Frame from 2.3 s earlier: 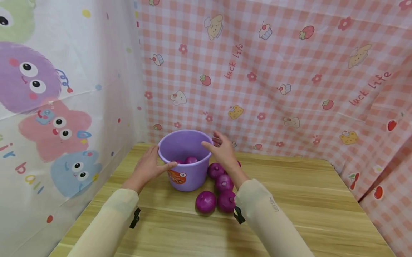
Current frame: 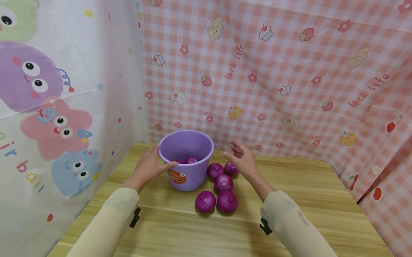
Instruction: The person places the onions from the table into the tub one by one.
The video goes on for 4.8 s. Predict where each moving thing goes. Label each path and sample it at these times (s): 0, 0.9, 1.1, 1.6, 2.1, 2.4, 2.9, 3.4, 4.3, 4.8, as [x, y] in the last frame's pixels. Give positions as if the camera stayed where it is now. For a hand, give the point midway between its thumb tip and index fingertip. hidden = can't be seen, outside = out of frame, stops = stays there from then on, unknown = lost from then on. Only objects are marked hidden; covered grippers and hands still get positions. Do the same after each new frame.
purple onion: [227, 202] [227, 202] [227, 202] [227, 202] [227, 202] [227, 202] [226, 201] [226, 201] [226, 199] [227, 192]
right hand: [226, 146] [229, 161] [230, 167] [229, 178] [227, 188] [226, 193] [225, 195] [224, 196] [225, 192] [226, 186]

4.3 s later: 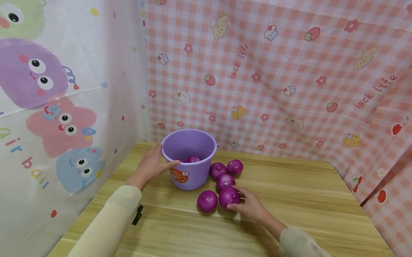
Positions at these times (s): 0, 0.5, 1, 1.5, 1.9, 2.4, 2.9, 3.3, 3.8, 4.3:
purple onion: [229, 198] [230, 191] [231, 185] [231, 179] [231, 172] [231, 165] [227, 156] [223, 149] [217, 143] [206, 141]
right hand: [227, 192] [229, 186] [230, 179] [231, 174] [230, 167] [230, 160] [227, 152] [223, 145] [216, 139] [206, 136]

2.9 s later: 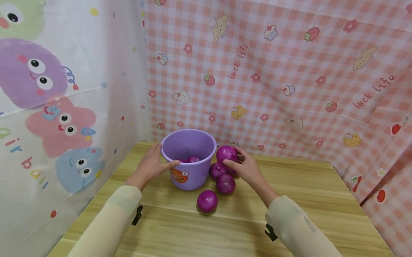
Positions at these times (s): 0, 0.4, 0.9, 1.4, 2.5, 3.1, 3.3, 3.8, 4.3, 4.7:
purple onion: [227, 156] [222, 149] [216, 143] [205, 141] hidden hidden hidden hidden hidden hidden
right hand: [226, 151] [223, 145] [216, 139] [206, 136] [205, 138] [212, 138] [214, 138] [219, 142] [221, 153] [219, 165]

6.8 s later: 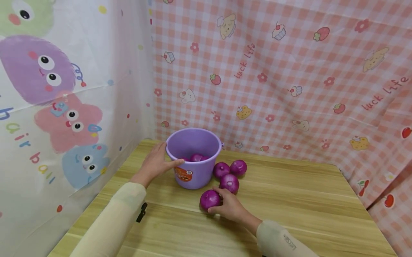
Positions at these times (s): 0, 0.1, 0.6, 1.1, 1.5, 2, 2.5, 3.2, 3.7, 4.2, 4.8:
purple onion: [210, 201] [211, 201] [209, 197] [211, 190] [214, 184] [217, 176] [222, 166] [220, 150] [218, 141] [212, 138] [202, 139]
right hand: [209, 194] [209, 193] [209, 191] [211, 185] [214, 179] [216, 171] [221, 162] [220, 145] [217, 137] [212, 133] [202, 135]

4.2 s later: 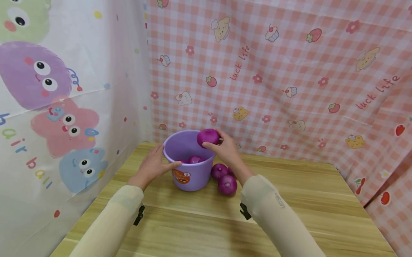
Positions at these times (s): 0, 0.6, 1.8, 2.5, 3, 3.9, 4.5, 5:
purple onion: [209, 139] [199, 141] hidden hidden hidden hidden hidden hidden
right hand: [208, 135] [198, 137] [213, 133] [231, 138] [235, 151] [230, 174] [227, 177] [226, 179]

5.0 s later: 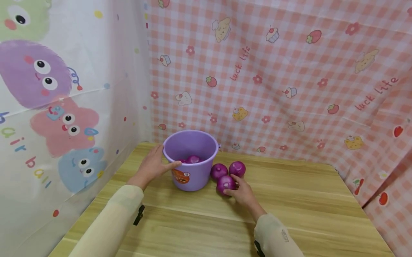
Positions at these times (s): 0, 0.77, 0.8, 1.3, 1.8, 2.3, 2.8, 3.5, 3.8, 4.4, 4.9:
purple onion: [226, 186] [226, 186] [226, 186] [227, 182] [229, 175] [233, 168] [236, 158] [235, 144] [232, 141] [217, 139] [205, 142]
right hand: [226, 180] [226, 180] [226, 180] [228, 176] [230, 170] [234, 163] [237, 153] [236, 141] [233, 137] [219, 135] [209, 137]

